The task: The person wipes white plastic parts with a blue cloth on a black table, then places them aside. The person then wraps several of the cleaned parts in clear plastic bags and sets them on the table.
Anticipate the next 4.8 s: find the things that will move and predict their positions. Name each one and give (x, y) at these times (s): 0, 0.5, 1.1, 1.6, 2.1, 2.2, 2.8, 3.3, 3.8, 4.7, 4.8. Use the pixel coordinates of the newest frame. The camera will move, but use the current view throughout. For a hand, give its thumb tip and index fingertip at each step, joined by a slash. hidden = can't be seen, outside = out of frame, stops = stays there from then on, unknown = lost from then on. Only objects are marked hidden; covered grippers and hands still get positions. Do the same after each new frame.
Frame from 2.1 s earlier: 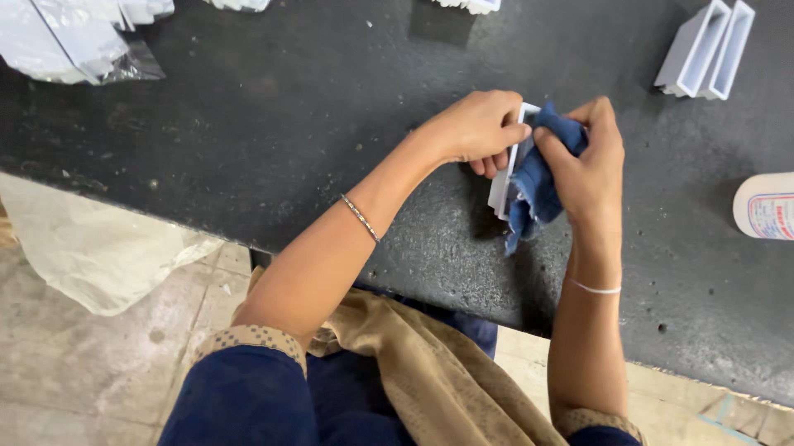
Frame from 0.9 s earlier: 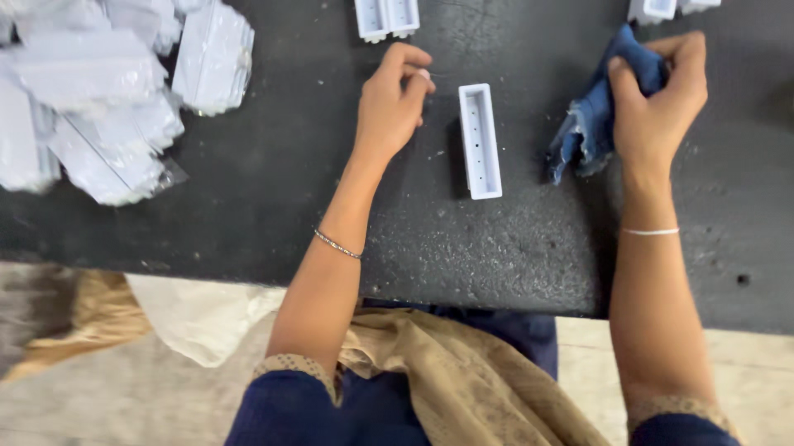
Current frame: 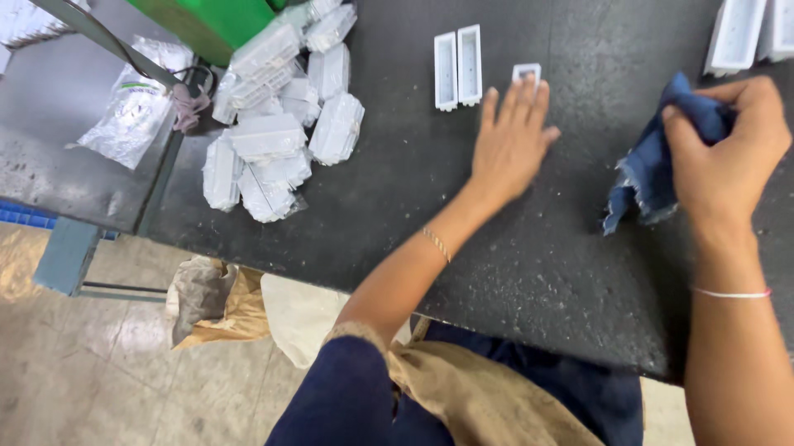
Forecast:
blue cloth: (655, 161) (643, 166) (589, 194) (590, 203) (583, 208) (579, 207) (555, 196) (557, 224) (556, 222) (620, 174) (623, 173)
white rectangular plastic part: (526, 79) (486, 47) (494, 36) outside outside outside outside outside outside hidden hidden
white rectangular plastic part: (445, 71) (445, 71) (446, 40) outside outside outside outside outside outside hidden hidden
white rectangular plastic part: (469, 64) (469, 64) (468, 35) outside outside outside outside outside outside hidden hidden
white rectangular plastic part: (736, 35) (736, 35) (736, 35) (736, 35) (736, 35) (736, 35) (736, 35) outside outside (502, 160) (502, 160)
white rectangular plastic part: (780, 27) (780, 27) (780, 27) (780, 27) (780, 27) (780, 27) (780, 27) outside (791, 5) (527, 159) (527, 159)
left hand: (557, 131)/(544, 82) (527, 76)/(499, 33) (518, 75)/(504, 34) outside unknown
right hand: (683, 128)/(705, 125) (659, 116)/(685, 111) (583, 151)/(602, 139) (585, 159)/(600, 153) (577, 166)/(591, 158) (574, 163)/(587, 156) (554, 147)/(571, 137) (548, 152)/(564, 134) (543, 154)/(557, 134) (626, 135)/(646, 126) (631, 132)/(653, 123)

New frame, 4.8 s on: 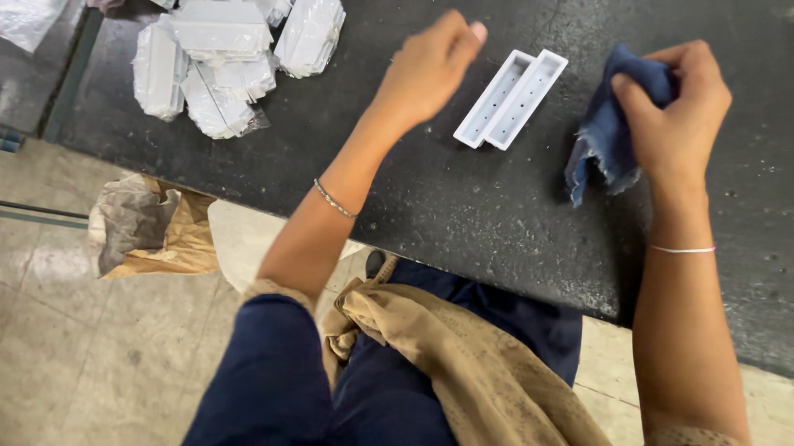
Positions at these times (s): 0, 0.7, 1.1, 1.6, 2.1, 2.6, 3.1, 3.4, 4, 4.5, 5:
blue cloth: (610, 126) (628, 138) (635, 132) (642, 128) (652, 115) (618, 157) (585, 208) (552, 239) (556, 214) (577, 221) (590, 109)
white rectangular plastic part: (493, 98) (484, 91) (471, 83) stops
left hand: (480, 37)/(465, 50) (494, 82)/(481, 79) (452, 53)/(433, 60) (441, 45)/(436, 61) (444, 8)/(438, 21) (589, 122)/(589, 96) (589, 215)/(587, 199) (559, 192)/(572, 186) (543, 178)/(545, 159) (560, 211)/(575, 178) (526, 164)/(503, 100)
right hand: (628, 83)/(652, 75) (646, 102)/(661, 92) (662, 84)/(671, 80) (671, 85)/(690, 88) (725, 55)/(686, 66) (713, 101)/(661, 95) (621, 183)/(655, 139) (603, 238)/(597, 222) (585, 213)/(577, 205) (586, 203)/(591, 188) (603, 107)/(599, 76)

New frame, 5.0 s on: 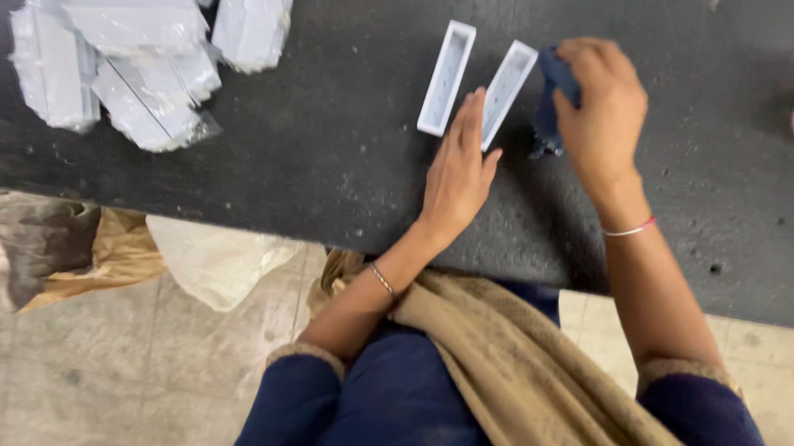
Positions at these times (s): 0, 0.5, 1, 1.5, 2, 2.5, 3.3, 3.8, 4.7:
blue cloth: (555, 99) (536, 88) (506, 104) (493, 133) (496, 138) (563, 82) (540, 68) (485, 135) (521, 145)
left hand: (496, 152)/(476, 93) (488, 144)/(462, 82) (482, 147)/(458, 80) (484, 151)/(462, 82) (485, 147)/(464, 80) (488, 140)/(459, 74) (487, 141)/(448, 71) (486, 145)/(445, 68) (488, 144)/(458, 68)
right hand: (565, 96)/(563, 69) (527, 107)/(539, 78) (512, 126)/(510, 101) (509, 148)/(498, 124) (507, 160)/(498, 135) (576, 77)/(573, 50) (549, 81)/(540, 60) (497, 158)/(471, 137) (546, 157)/(527, 136)

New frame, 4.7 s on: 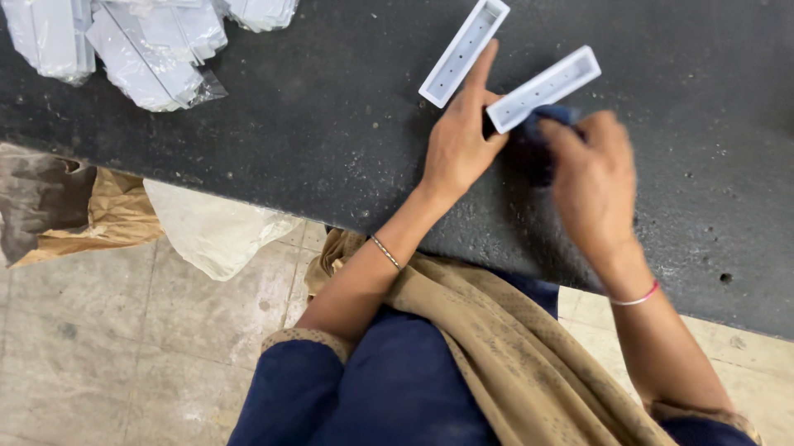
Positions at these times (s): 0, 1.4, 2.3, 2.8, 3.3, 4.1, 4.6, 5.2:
blue cloth: (541, 134) (593, 94) (637, 187) (629, 187) (630, 187) (622, 185) stops
white rectangular plastic part: (543, 89) (537, 86) (534, 84) (521, 72) (516, 74) (511, 70) (512, 70) (527, 76)
left hand: (505, 129)/(483, 44) (496, 120)/(498, 80) (483, 132)/(469, 78) (475, 111)/(461, 80) (462, 104)/(457, 90) (442, 86)/(452, 100) (445, 88)/(453, 101) (470, 96)/(466, 88)
right hand: (566, 148)/(548, 124) (591, 111)/(595, 83) (659, 169)/(672, 149) (656, 174)/(663, 159) (653, 174)/(666, 156) (643, 174)/(655, 160) stops

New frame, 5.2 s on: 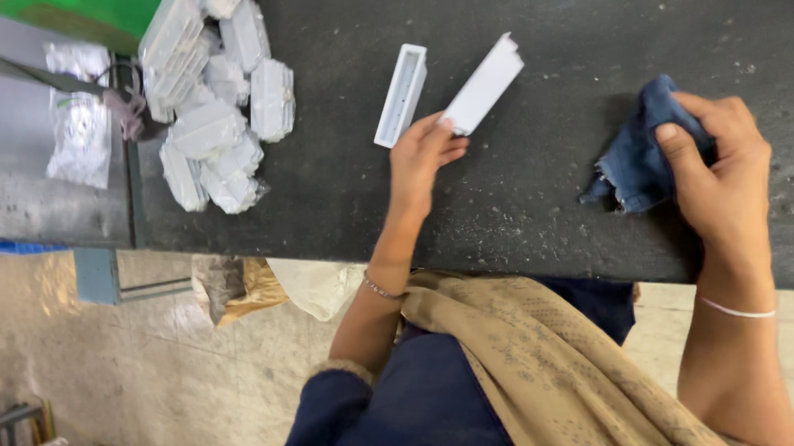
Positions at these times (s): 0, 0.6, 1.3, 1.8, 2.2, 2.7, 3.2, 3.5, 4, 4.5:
blue cloth: (639, 151) (661, 144) (497, 111) (452, 115) (462, 85) (469, 66) (517, 120) (473, 142) (461, 129) (450, 163)
white rectangular plastic part: (401, 95) (401, 95) (416, 96) (418, 94) (417, 93) (410, 96) (393, 125) (401, 122) (402, 118) (411, 120)
white rectangular plastic part: (483, 85) (619, 29) stops
left hand: (446, 121)/(451, 112) (525, 105)/(493, 59) (431, 135)/(404, 112) (440, 139)/(415, 110) (442, 137)/(417, 108) (435, 132)/(413, 104) (389, 146)/(376, 100) (436, 81)/(421, 63) (439, 83)/(428, 69) (403, 52)/(409, 26)
right hand: (663, 131)/(673, 103) (684, 117)/(690, 93) (494, 90)/(483, 62) (463, 120)/(439, 98) (477, 76)/(450, 60) (474, 57)/(453, 37) (515, 99)/(503, 70) (480, 131)/(459, 108) (469, 123)/(449, 102) (457, 159)/(433, 139)

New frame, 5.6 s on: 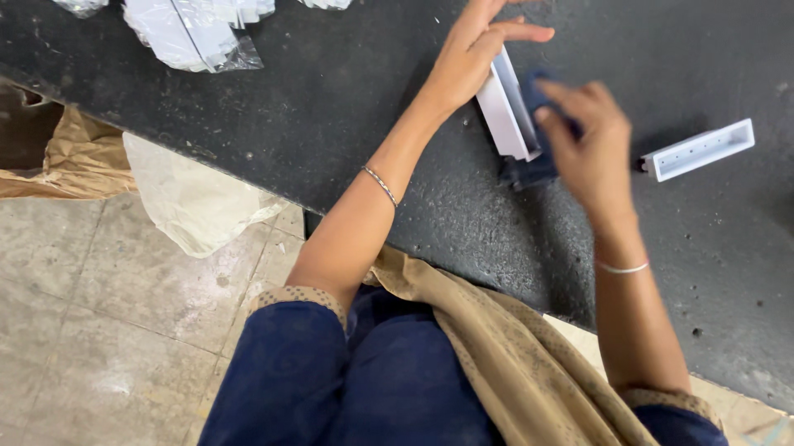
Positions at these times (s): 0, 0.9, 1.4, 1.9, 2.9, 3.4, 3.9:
blue cloth: (541, 130) (521, 111) (521, 128) (508, 161) (488, 267) (545, 233) (531, 184)
white rectangular plastic part: (506, 102) (487, 135) (483, 157) (462, 181) (464, 178) (489, 172) (487, 178)
left hand: (502, 28)/outside (510, 28)/(498, 38) (520, 52)/(499, 66) unknown
right hand: (548, 109)/(551, 79) (530, 108)/(518, 87) (530, 141)/(516, 116) (516, 175)/(503, 149) (505, 286)/(479, 260) (547, 236)/(547, 210) (532, 198)/(520, 170)

